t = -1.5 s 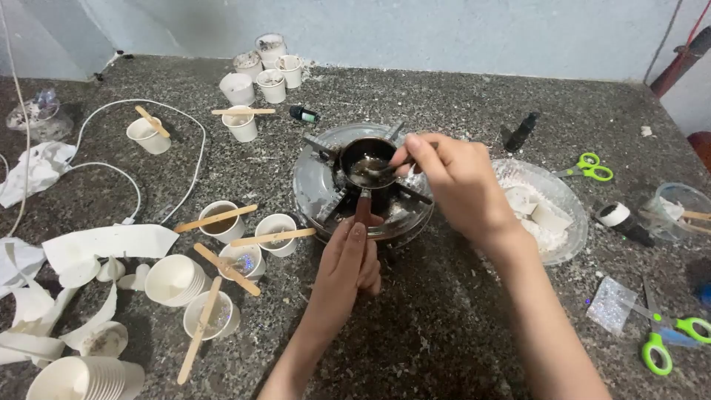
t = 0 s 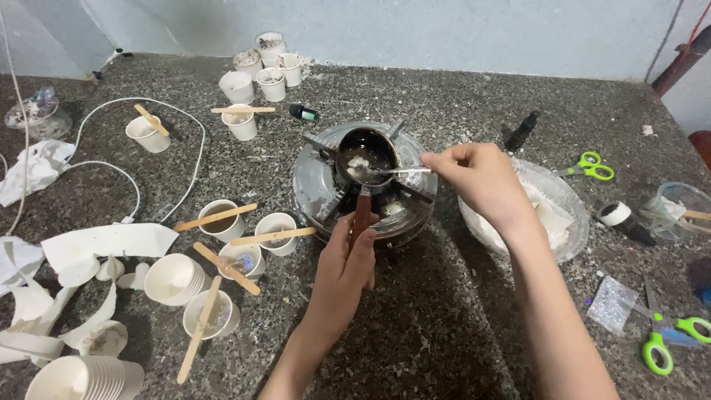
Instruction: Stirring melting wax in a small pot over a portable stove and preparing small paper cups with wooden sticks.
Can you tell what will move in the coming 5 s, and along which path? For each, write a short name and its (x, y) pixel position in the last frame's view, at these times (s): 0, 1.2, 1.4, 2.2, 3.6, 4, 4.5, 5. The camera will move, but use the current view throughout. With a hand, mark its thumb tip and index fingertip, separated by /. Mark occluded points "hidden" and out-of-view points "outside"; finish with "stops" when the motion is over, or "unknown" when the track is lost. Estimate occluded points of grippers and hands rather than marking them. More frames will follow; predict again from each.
metal spoon: (400, 171) (392, 156) (397, 155) (407, 144) (397, 148) (399, 151) (407, 162) (391, 154)
left hand: (369, 233)/(381, 216) (350, 224)/(375, 217) (343, 221)/(374, 215) (344, 222)/(377, 217) (366, 231)/(379, 215) (364, 230)/(378, 214) (361, 227)/(385, 220) (343, 216)/(379, 216)
right hand: (418, 155)/(460, 184) (428, 147)/(422, 150) (431, 147)/(427, 146) (444, 131)/(434, 140) (437, 134)/(429, 139) (431, 137)/(419, 135) (431, 130)/(414, 153) (420, 135)/(399, 144)

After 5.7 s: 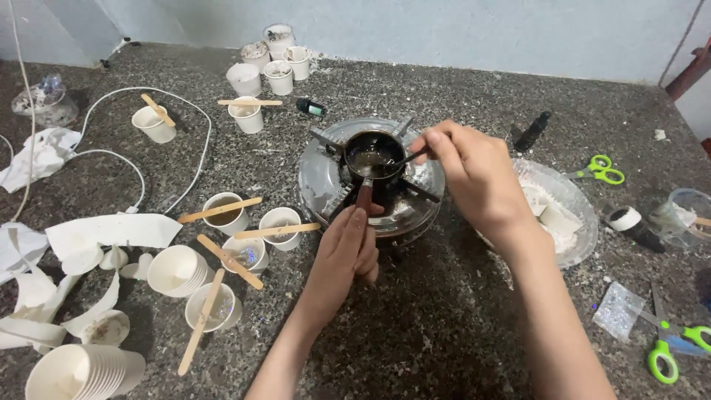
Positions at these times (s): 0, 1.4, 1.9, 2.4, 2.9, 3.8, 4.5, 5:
metal spoon: (409, 158) (405, 151) (409, 150) (402, 147) (399, 150) (391, 158) (410, 157) (411, 163)
right hand: (431, 132)/(412, 149) (427, 126)/(417, 142) (433, 126)/(415, 144) (426, 132)/(410, 136) (421, 135)/(406, 139) (408, 147)/(399, 150) (432, 128)/(415, 149) (429, 127)/(412, 154)

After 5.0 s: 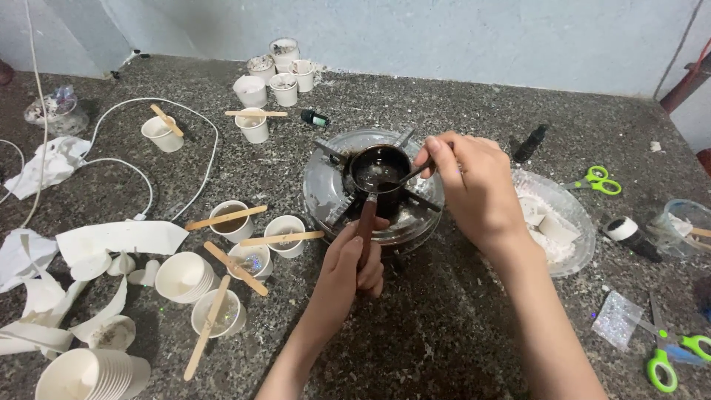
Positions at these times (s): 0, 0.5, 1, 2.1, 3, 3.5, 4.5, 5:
metal spoon: (413, 173) (400, 165) (401, 166) (416, 156) (412, 160) (412, 158) (395, 166) (421, 153)
right hand: (431, 139)/(415, 165) (421, 148)/(408, 160) (417, 150)/(408, 158) (438, 136)/(422, 150) (429, 143)/(417, 155) (437, 139)/(422, 149) (413, 153)/(401, 158) (450, 133)/(430, 146)

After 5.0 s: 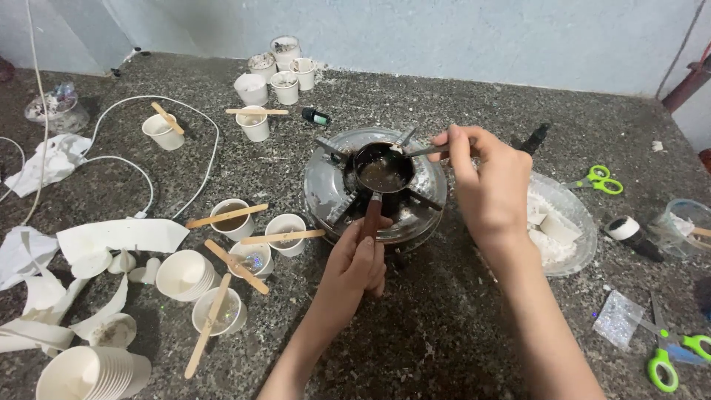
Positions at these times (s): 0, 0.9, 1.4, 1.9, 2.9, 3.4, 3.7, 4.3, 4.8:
metal spoon: (423, 151) (424, 163) (422, 157) (401, 170) (413, 162) (422, 165) (408, 166) (406, 168) (420, 157)
right hand: (453, 130)/(431, 144) (450, 135)/(433, 161) (442, 135)/(431, 149) (414, 155)/(405, 160) (432, 143)/(421, 153) (443, 138)/(432, 155) (429, 143)/(410, 157) (430, 143)/(408, 160) (444, 133)/(423, 148)

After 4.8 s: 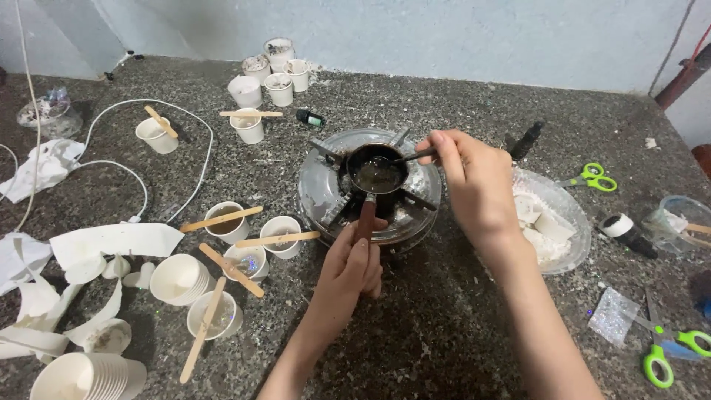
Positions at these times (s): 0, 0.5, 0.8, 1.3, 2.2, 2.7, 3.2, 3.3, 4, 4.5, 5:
metal spoon: (413, 157) (422, 150) (420, 156) (419, 160) (403, 167) (402, 158) (400, 168) (400, 164) (413, 173) (414, 153) (404, 167)
right hand: (437, 133)/(417, 148) (452, 125)/(431, 143) (444, 131)/(426, 148) (444, 131)/(424, 153) (424, 141)/(402, 160) (429, 133)/(408, 149) (419, 144)/(400, 159) (420, 145)/(405, 149) (434, 142)/(422, 167) (437, 138)/(421, 147) (420, 148)/(405, 160)

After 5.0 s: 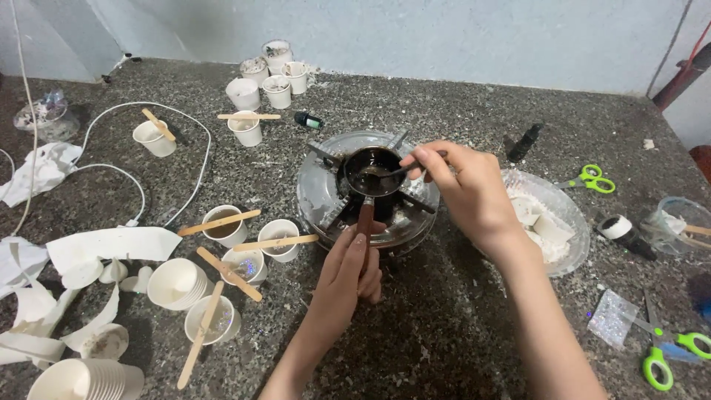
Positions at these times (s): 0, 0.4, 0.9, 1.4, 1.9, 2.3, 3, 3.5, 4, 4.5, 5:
metal spoon: (402, 170) (411, 160) (400, 168) (398, 171) (399, 171) (413, 168) (400, 172) (402, 173) (403, 172) (406, 174) (421, 163)
right hand: (418, 151)/(402, 162) (432, 139)/(418, 149) (409, 151)/(397, 160) (409, 152)/(395, 163) (422, 148)/(402, 167) (439, 133)/(415, 164) (419, 148)/(400, 166) (424, 147)/(407, 164) (421, 148)/(402, 169) (425, 148)/(408, 169) (446, 132)/(426, 154)

